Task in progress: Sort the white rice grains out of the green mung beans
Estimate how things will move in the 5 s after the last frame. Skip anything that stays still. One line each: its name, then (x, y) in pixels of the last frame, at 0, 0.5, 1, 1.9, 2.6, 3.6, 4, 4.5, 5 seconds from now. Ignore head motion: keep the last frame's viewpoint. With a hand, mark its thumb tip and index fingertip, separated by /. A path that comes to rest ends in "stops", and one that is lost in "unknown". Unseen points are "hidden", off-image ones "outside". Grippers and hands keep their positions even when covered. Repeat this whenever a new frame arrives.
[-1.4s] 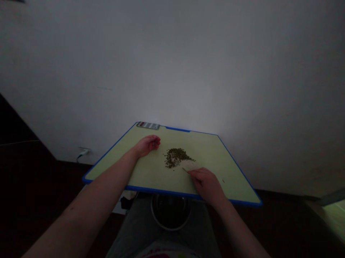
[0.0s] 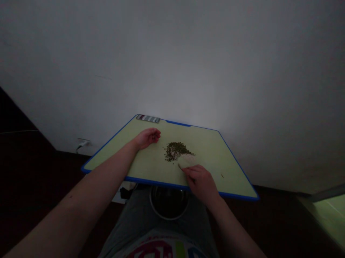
clear plastic scraper: (182, 165) (184, 162) (182, 162) (182, 162) (183, 161) (179, 164) (176, 163) (175, 161) (165, 162)
right hand: (188, 174)/(180, 170) (188, 171)/(180, 166) (188, 170)/(180, 168) (187, 171)/(179, 166) (187, 168)/(181, 163) (184, 168)/(177, 165) (181, 168)/(174, 163) (180, 165)/(174, 161) (173, 163)/(168, 161)

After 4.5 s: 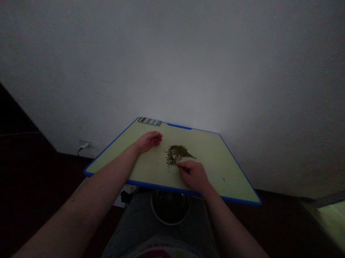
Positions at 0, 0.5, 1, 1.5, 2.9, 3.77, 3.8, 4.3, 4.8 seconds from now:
clear plastic scraper: (177, 164) (167, 166) (166, 176) (172, 182) (196, 141) (195, 142) (195, 143) (191, 143) (173, 140)
left hand: (159, 134)/(161, 137) (159, 134)/(161, 137) (159, 134)/(161, 137) (159, 134)/(161, 137) (159, 134)/(161, 136) (159, 134)/(161, 136) (159, 133)/(161, 136) (158, 133)/(160, 136) (148, 127)/(146, 132)
right hand: (181, 168)/(175, 164) (175, 166)/(170, 164) (174, 175)/(169, 173) (180, 181)/(176, 179) (201, 142)/(200, 139) (199, 142)/(198, 139) (199, 142)/(198, 138) (192, 142)/(193, 142) (174, 137)/(175, 136)

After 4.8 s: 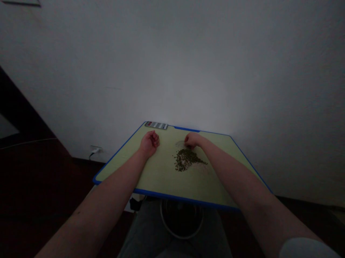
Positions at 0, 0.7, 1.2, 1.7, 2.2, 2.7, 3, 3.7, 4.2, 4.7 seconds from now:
clear plastic scraper: (182, 144) (168, 152) (170, 164) (177, 170) (168, 165) (203, 170) (196, 178) (176, 174) (176, 185) (184, 188)
pile of green mung beans mixed with rice: (186, 158) (184, 159) (184, 163) (186, 168) (187, 161) stops
left hand: (155, 132)/(153, 137) (144, 129)/(145, 136) (143, 129)/(145, 136) (144, 129)/(146, 136) (145, 130)/(146, 136) (145, 130)/(147, 136) stops
right hand: (183, 141)/(183, 139) (174, 150)/(171, 149) (173, 159)/(167, 160) (181, 162)/(175, 166) (176, 158)/(171, 161) (213, 174)/(206, 169) (207, 177)/(199, 172) (184, 173)/(178, 168) (184, 178)/(176, 179) (193, 185)/(186, 181)

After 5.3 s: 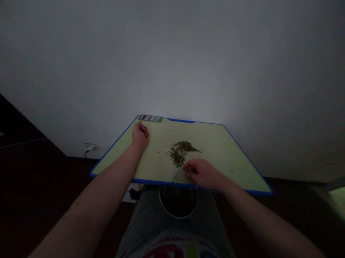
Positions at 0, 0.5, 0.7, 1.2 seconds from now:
clear plastic scraper: (181, 176) (180, 175) (169, 169) (175, 178)
right hand: (189, 174)/(183, 171) (189, 172)/(183, 170) (179, 168)/(174, 165) (185, 173)/(178, 173)

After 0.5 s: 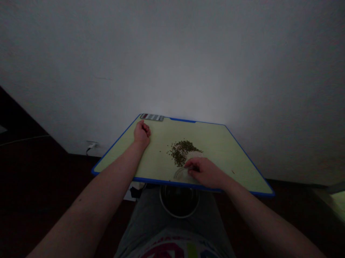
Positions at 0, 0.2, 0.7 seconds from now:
clear plastic scraper: (181, 174) (170, 168) (177, 177)
right hand: (190, 172)/(185, 169) (180, 167)/(175, 164) (186, 173)/(179, 172)

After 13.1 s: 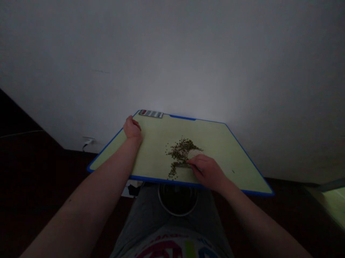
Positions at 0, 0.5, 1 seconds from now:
clear plastic scraper: (183, 164) (186, 170) (201, 168)
right hand: (193, 166)/(186, 164) (194, 170)/(186, 168) (210, 167)/(205, 164)

